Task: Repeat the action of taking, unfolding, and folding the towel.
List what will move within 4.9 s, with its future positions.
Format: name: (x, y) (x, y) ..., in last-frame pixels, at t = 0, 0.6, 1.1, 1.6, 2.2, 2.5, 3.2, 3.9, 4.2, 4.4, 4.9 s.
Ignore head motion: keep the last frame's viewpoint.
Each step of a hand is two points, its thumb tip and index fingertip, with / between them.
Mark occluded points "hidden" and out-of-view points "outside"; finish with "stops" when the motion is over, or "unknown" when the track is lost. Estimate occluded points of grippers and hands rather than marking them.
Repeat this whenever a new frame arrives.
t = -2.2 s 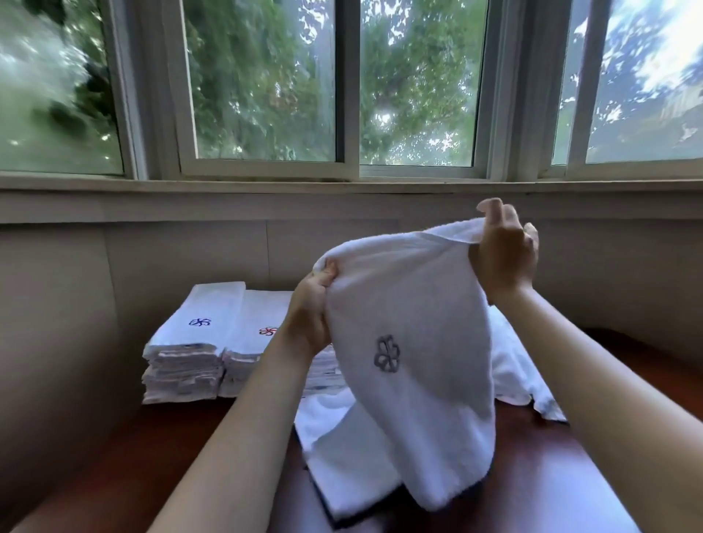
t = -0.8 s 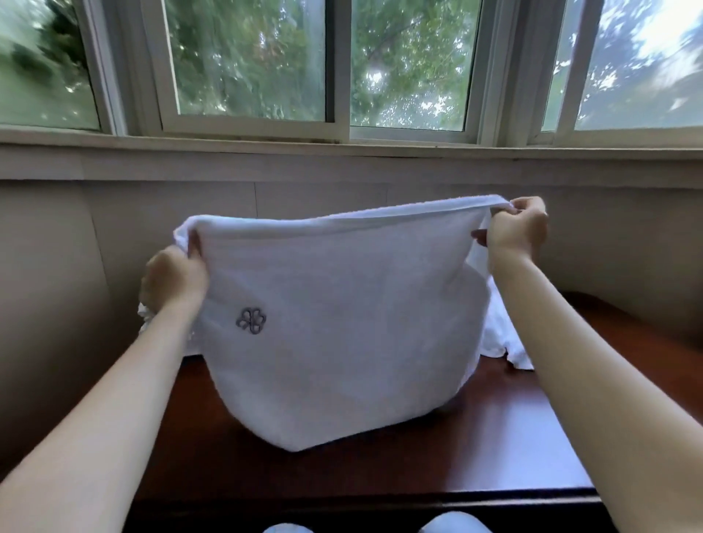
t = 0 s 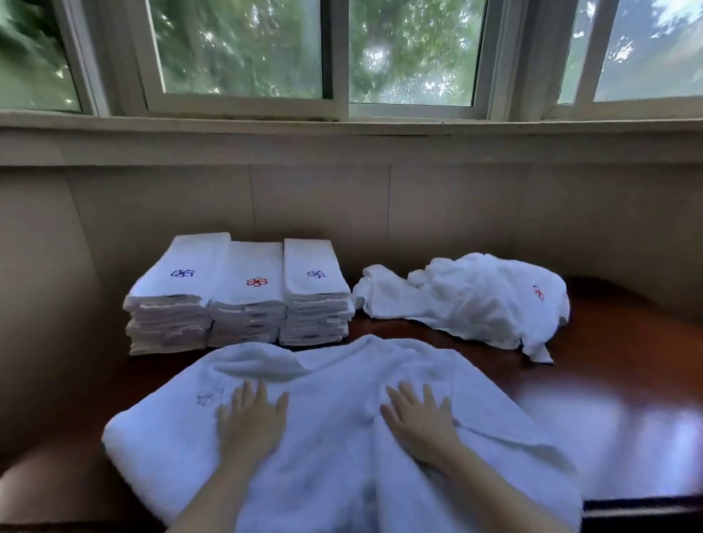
white towel with purple flower: (341, 434) (337, 440) (342, 428) (346, 414) (334, 421) (327, 421) (302, 424) (318, 421) (317, 421) (311, 422) (346, 423)
left hand: (275, 385)/(252, 377) (237, 389)/(227, 394) (231, 376)/(234, 372) (207, 370)/(199, 366) (163, 400)/(123, 388) (155, 398)/(123, 392) (372, 386)/(359, 365) (373, 387)/(363, 364) (376, 386)/(365, 362) (380, 390)/(368, 362) (300, 382)/(288, 362)
right hand: (382, 410)/(387, 391) (405, 347)/(414, 366) (434, 339)/(434, 333) (464, 336)/(466, 328) (444, 376)/(451, 354) (437, 373)/(431, 372) (476, 361)/(471, 348) (512, 357)/(507, 358) (512, 348)/(505, 338) (515, 353)/(507, 347) (408, 369)/(411, 353)

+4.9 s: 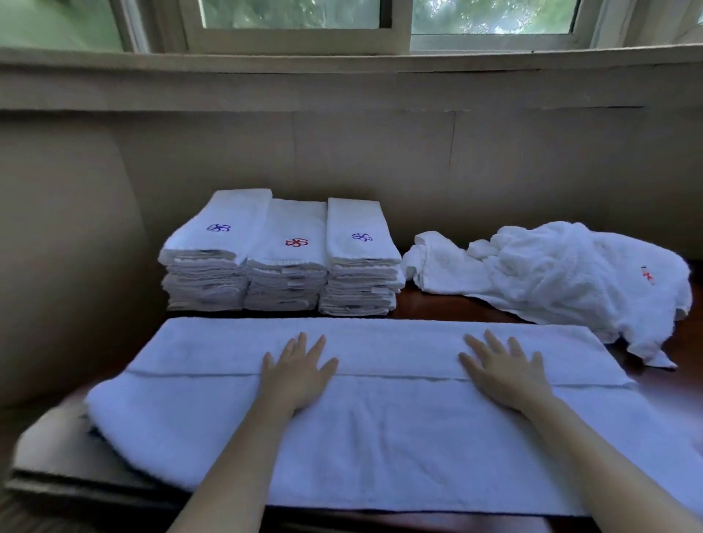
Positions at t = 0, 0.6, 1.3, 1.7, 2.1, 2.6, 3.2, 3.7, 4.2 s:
white towel with purple flower: (384, 409) (393, 408) (398, 413) (391, 425) (360, 378) (345, 352) (378, 399) (385, 399) (396, 400)
left hand: (335, 357)/(322, 332) (97, 409)/(60, 430) (224, 485)/(245, 405) (101, 472)/(154, 439) (114, 356)/(117, 363) (168, 328)/(171, 312) (282, 352)/(294, 333) (326, 343)/(333, 350) (329, 344)/(327, 334)
right hand: (464, 355)/(467, 336) (273, 394)/(277, 371) (315, 392)/(319, 363) (275, 456)/(272, 451) (363, 351)/(378, 361) (364, 315)/(385, 312) (614, 428)/(578, 430) (689, 421)/(651, 412) (690, 395)/outside

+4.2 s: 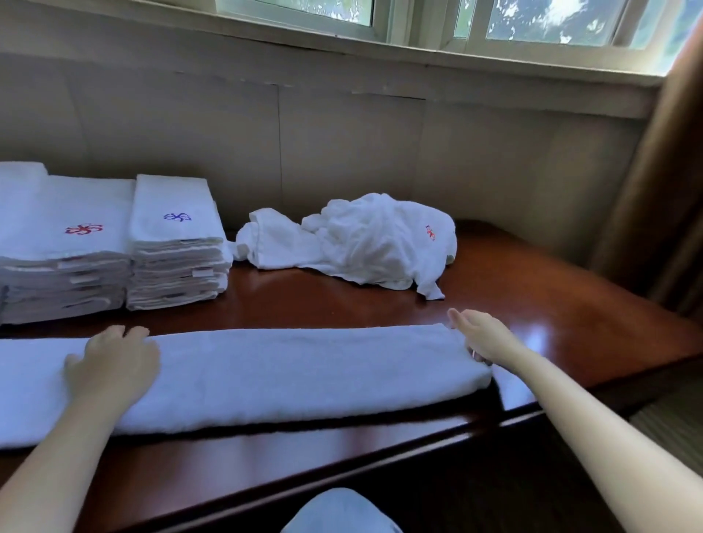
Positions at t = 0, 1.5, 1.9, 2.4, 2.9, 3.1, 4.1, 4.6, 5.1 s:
white towel with purple flower: (225, 379) (220, 380) (221, 380) (227, 380) (248, 375) (318, 346) (364, 366) (311, 343) (271, 373)
left hand: (142, 340)/(144, 330) outside outside outside (132, 315)/(147, 300) (180, 313)/(182, 302) (284, 352)/(252, 364) (173, 299)/(172, 301) (242, 336)/(215, 313)
right hand: (448, 313)/(457, 336) (149, 363)/(164, 351) (146, 365)/(156, 349) (149, 343)/(154, 343) (257, 316)/(257, 320) (379, 283)/(382, 272) (482, 336)/(477, 306) (350, 339)/(355, 318) (326, 349)/(338, 357)

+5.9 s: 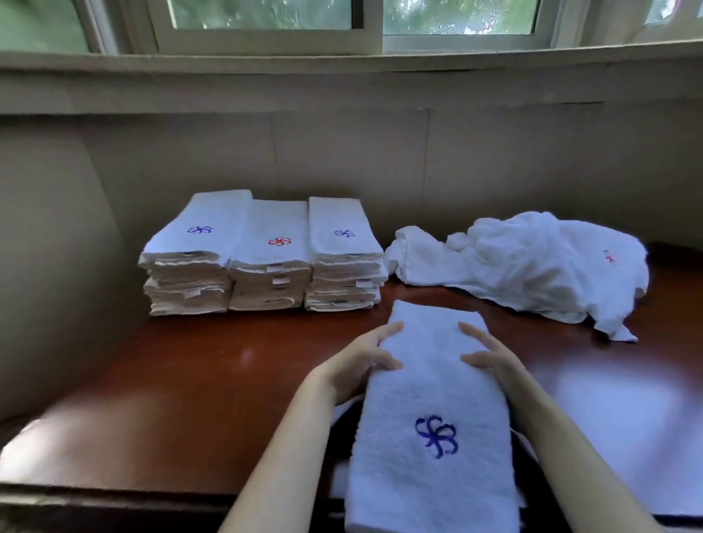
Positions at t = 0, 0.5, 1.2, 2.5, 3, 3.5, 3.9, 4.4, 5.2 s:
white towel with purple flower: (434, 407) (289, 171) (270, 221) stops
white towel with red flower: (560, 266) (560, 266) (560, 266) (539, 248) (562, 242) (446, 336) (418, 360) (397, 361) (392, 340)
left hand: (400, 370)/(406, 329) (249, 181)/(257, 191) (239, 238)/(243, 241) (416, 274)/(422, 257) (483, 322)/(470, 278) (332, 330)/(343, 336) (418, 388)/(404, 382) (335, 383)/(352, 345) (335, 331)/(333, 341)
right hand: (458, 360)/(452, 323) (310, 140)/(314, 101) (297, 225)/(309, 215) (530, 272)/(531, 241) (514, 292)/(516, 289) (441, 345)/(444, 336) (438, 349)/(442, 363) (476, 353)/(458, 339) (417, 355)/(399, 344)

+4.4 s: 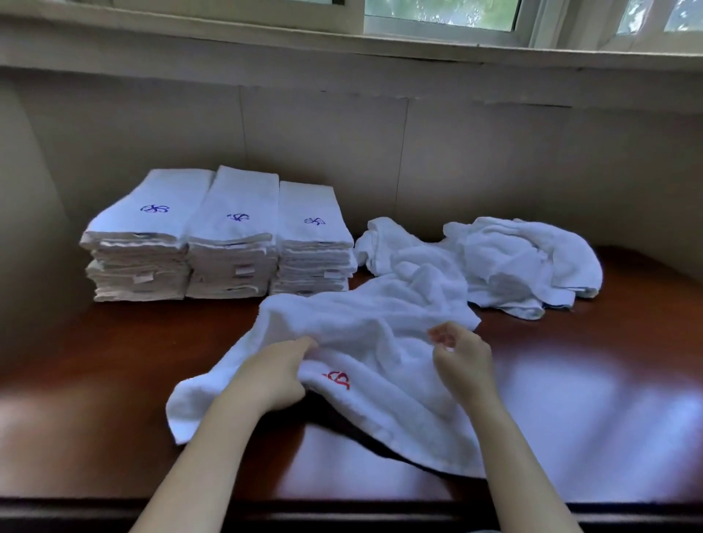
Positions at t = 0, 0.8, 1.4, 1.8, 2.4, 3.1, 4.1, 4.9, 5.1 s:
white towel with red flower: (362, 357) (363, 334) (315, 332) (304, 325) (301, 323) (296, 231) (327, 383) (318, 399) (315, 393)
left hand: (299, 377)/(319, 338) (300, 325)/(297, 335) (317, 374)/(341, 340) (275, 331)/(292, 296) (245, 316)/(244, 315) (159, 136)/outside (226, 346)/(222, 322) (170, 344)/(169, 323) (142, 329)/(120, 318)
right hand: (442, 349)/(425, 334) (384, 350)/(366, 338) (351, 379)/(340, 373) (400, 364)/(401, 365) (437, 371)/(433, 374) (562, 119)/(584, 59) (393, 353)/(398, 331) (382, 372)/(399, 354) (391, 322)/(403, 342)

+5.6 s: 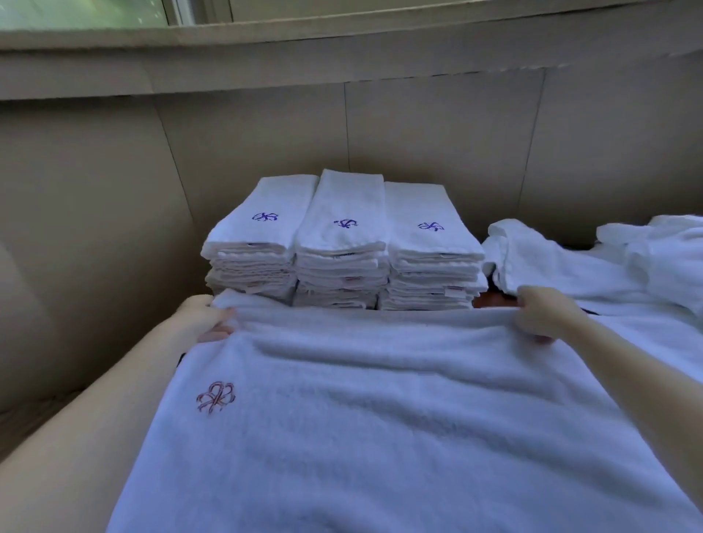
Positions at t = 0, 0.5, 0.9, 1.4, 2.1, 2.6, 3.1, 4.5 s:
white towel with red flower: (412, 418) (443, 449) (477, 462) (443, 440) (489, 436) (461, 440) (465, 451) (442, 423)
left hand: (236, 312)/(232, 313) (178, 349)/(178, 350) (179, 382)/(187, 360) (665, 402)/(618, 358) (691, 456)/(661, 374) (581, 414)/(535, 368) (397, 359)/(384, 330) (106, 401)/(106, 410)
right hand: (523, 311)/(526, 313) (600, 390)/(584, 373) (608, 447)/(583, 433) outside outside outside (639, 407)/(634, 373) (465, 356)/(483, 373)

